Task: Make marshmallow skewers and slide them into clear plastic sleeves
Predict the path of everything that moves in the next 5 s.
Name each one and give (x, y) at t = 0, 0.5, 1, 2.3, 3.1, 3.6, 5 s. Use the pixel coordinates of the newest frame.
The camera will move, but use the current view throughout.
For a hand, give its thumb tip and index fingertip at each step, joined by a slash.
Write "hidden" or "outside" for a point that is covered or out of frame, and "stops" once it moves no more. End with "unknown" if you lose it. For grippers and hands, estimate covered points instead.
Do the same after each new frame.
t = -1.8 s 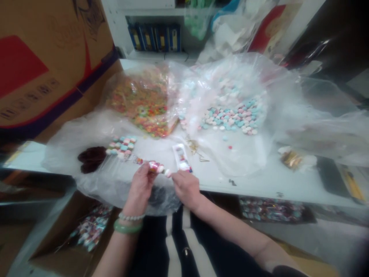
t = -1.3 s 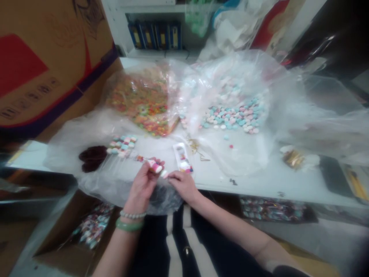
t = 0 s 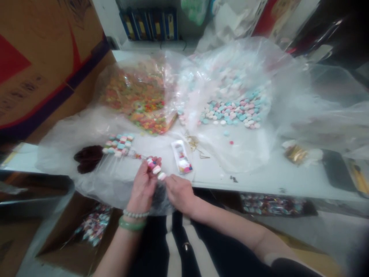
left hand: (148, 159)/(151, 159) (153, 161)/(153, 160) (155, 159)/(161, 162) (144, 154)/(153, 157) (152, 155)/(159, 162) (146, 154)/(150, 157) (141, 156)/(148, 156)
right hand: (168, 183)/(167, 186) (172, 179)/(166, 180) (170, 178)/(170, 177) (168, 176)/(166, 176) (161, 176)/(164, 174) (164, 175)/(164, 175) (167, 176)/(167, 179)

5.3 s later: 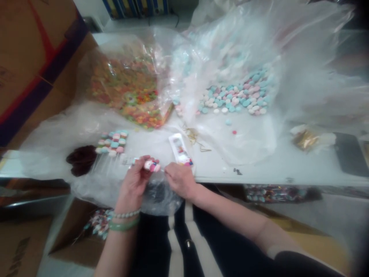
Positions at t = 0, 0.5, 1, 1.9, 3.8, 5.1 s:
left hand: (144, 157)/(147, 158) (144, 154)/(151, 154) (137, 159)/(140, 164) (142, 156)/(143, 160) (133, 157)/(132, 158) (142, 154)/(141, 156)
right hand: (166, 173)/(165, 177) (163, 173)/(165, 173) (160, 179)/(163, 178) (161, 177)/(164, 177) (164, 174)/(164, 177) (164, 172)/(164, 172)

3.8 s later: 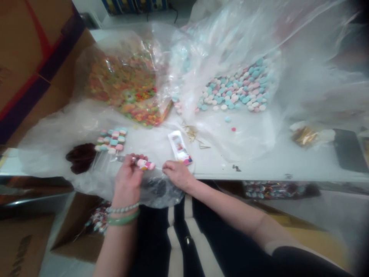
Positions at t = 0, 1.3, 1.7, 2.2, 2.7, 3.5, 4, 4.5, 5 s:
marshmallow skewer: (146, 165) (148, 161) (146, 163) (148, 161) (139, 168) (144, 165) (145, 160) (147, 161) (156, 155)
clear printed plastic sleeve: (140, 162) (142, 159) (141, 161) (143, 159) (134, 165) (140, 162) (141, 157) (144, 160) (154, 153)
left hand: (133, 155)/(131, 155) (141, 151)/(140, 154) (136, 153)/(135, 155) (137, 149)/(141, 149) (127, 155)/(125, 154) (141, 154)/(144, 156) (140, 155)/(145, 155) (138, 151)/(145, 157) (160, 164)/(158, 161)
right hand: (163, 171)/(163, 174) (163, 169)/(163, 170) (162, 170)/(162, 171) (163, 171)/(165, 171) (156, 180)/(158, 181) (159, 178)/(159, 182) (157, 175)/(159, 175) (158, 171)/(159, 174) (169, 167)/(163, 160)

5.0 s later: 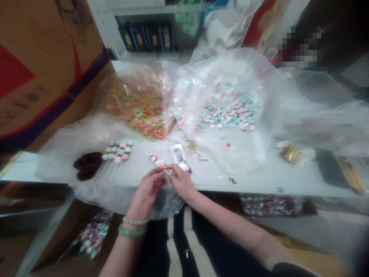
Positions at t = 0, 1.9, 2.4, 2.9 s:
marshmallow skewer: (160, 164) (132, 174) (149, 168) hidden
clear printed plastic sleeve: (159, 162) (130, 173) (149, 166) hidden
left hand: (164, 173)/(162, 170) (151, 173)/(152, 174) (159, 182)/(160, 187) unknown
right hand: (172, 176)/(167, 169) (150, 184)/(148, 186) (157, 180)/(159, 175) (199, 159)/(196, 160)

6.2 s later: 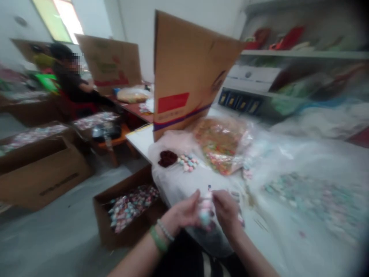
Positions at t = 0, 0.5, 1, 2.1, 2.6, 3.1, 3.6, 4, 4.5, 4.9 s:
marshmallow skewer: (206, 212) (179, 210) hidden hidden hidden hidden hidden hidden hidden hidden
clear printed plastic sleeve: (206, 212) (179, 210) hidden hidden hidden hidden hidden hidden hidden hidden
clear printed plastic sleeve: (237, 201) (237, 201) (237, 201) (218, 189) (210, 188) (206, 186) (206, 186) (209, 188) (209, 190) (207, 187)
right hand: (209, 196)/(209, 199) (191, 215)/(191, 217) (241, 204)/(242, 201) (221, 192)/(222, 195) (211, 188)/(214, 189) (209, 186)/(211, 187) (211, 183)/(211, 189) (210, 183)/(212, 187) (211, 185)/(212, 186) (212, 183)/(210, 181)

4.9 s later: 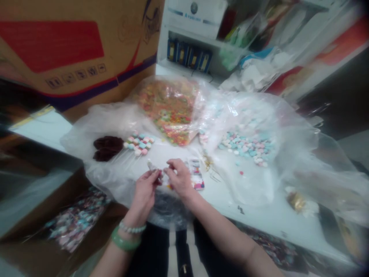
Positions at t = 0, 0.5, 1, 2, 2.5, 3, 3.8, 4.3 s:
clear printed plastic sleeve: (161, 175) (161, 174) (162, 170) (160, 171) (160, 172) (140, 174) (118, 175) (127, 172)
left hand: (163, 170)/(160, 172) (165, 174)/(163, 175) (158, 169)/(156, 172) (164, 171)/(163, 172) (162, 171)/(160, 173) (142, 167)/(141, 169) (119, 170)/(119, 170) (123, 170)/(125, 167)
right hand: (166, 168)/(164, 166) (166, 173)/(165, 176) (171, 164)/(170, 161) (166, 172)/(164, 173) (170, 165)/(169, 165) (152, 174)/(153, 170) (127, 161)/(128, 166) (157, 156)/(156, 156)

